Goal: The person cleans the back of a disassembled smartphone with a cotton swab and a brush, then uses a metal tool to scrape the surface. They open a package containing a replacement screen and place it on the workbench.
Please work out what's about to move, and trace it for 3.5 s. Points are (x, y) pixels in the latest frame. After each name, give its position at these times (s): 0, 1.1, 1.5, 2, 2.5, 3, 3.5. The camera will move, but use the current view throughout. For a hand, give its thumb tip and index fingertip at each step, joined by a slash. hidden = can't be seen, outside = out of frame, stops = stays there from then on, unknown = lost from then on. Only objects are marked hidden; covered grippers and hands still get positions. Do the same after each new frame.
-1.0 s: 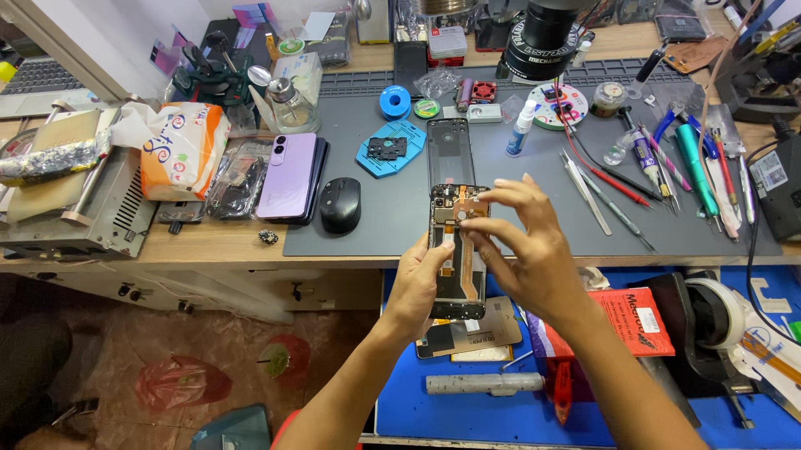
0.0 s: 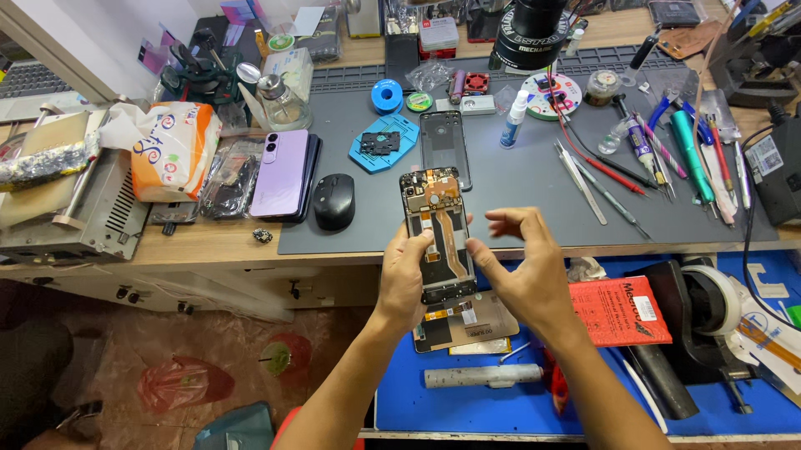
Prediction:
disassembled smartphone: (438, 235) (422, 226) (425, 225) (424, 225) (419, 224) (406, 217) (410, 214)
phone screen panel with orange flex cable: (467, 324) (467, 324) (467, 324) (459, 309) (492, 310) stops
phone battery with yellow edge: (481, 344) (481, 344) (481, 344) (495, 337) (578, 334) (580, 241) (550, 243)
left hand: (435, 225)/(445, 214) (418, 250)/(429, 199) (416, 247)/(427, 198) (415, 246)/(427, 197) (408, 237)/(421, 189) (407, 217)/(400, 181) (414, 217)/(396, 187)
right hand: (466, 246)/(488, 216) (529, 269)/(525, 256) (493, 348)/(494, 345) (489, 358)/(495, 317) (580, 320)/(578, 311) (586, 254)/(578, 239) (569, 264)/(536, 231)

